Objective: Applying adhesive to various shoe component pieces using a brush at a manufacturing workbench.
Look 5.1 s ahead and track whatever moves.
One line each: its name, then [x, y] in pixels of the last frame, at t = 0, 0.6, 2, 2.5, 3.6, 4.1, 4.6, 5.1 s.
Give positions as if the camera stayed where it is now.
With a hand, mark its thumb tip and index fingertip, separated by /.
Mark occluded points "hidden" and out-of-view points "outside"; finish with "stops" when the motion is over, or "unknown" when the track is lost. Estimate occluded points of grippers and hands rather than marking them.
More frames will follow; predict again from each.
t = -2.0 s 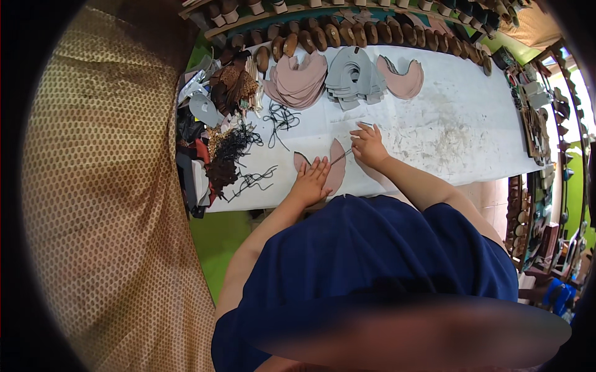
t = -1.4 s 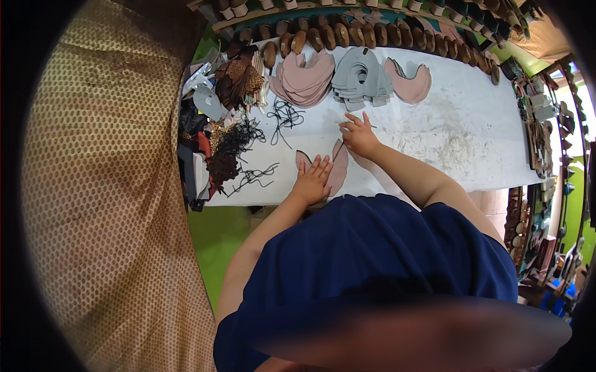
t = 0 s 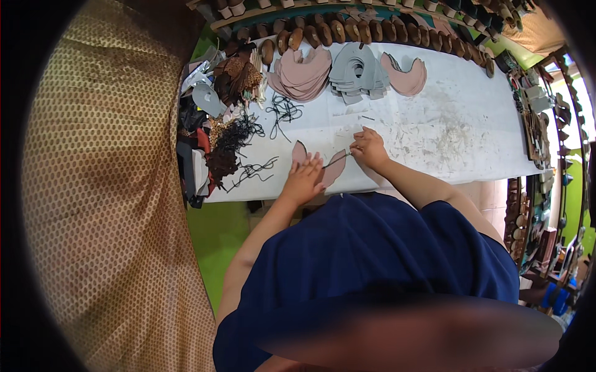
thin black strip: [325, 166] [329, 164] [335, 156] [337, 155] [319, 166] [322, 163] hidden hidden
left hand: [322, 185]/[321, 161] [329, 188]/[327, 164] [334, 180]/[334, 156] [336, 175]/[336, 155] [260, 191]/[244, 172] [266, 193]/[251, 168] unknown
right hand: [354, 152]/[353, 148] [351, 154]/[352, 152] [345, 151]/[341, 144] [347, 152]/[342, 143] [344, 169]/[343, 147] [336, 178]/[335, 155] [324, 182]/[324, 159] [314, 171]/[318, 152]

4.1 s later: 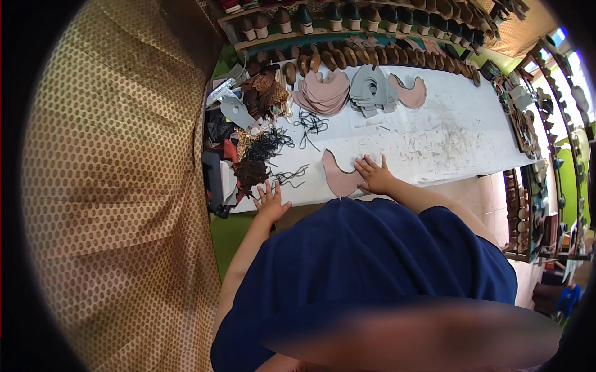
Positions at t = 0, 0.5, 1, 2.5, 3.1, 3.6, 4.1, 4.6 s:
pink U-shaped shoe upper piece: [343, 182] [342, 182] [340, 180] [360, 147] [412, 94] [406, 98] [411, 99] [411, 99]
right hand: [359, 185]/[356, 164] [349, 188]/[346, 169] [339, 180]/[339, 163] [379, 146]/[377, 142] [420, 89]/[418, 88] [407, 111]/[400, 108] [367, 103]/[360, 95] [321, 108]/[315, 102]

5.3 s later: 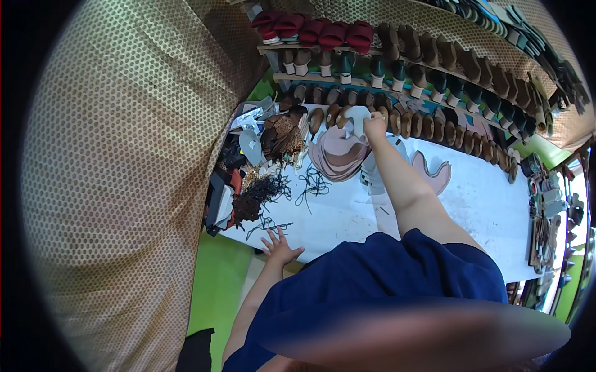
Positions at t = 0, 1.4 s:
pink U-shaped shoe upper piece: [357, 119] [353, 234]
right hand: [364, 117]/[367, 115] [364, 240]/[362, 236]

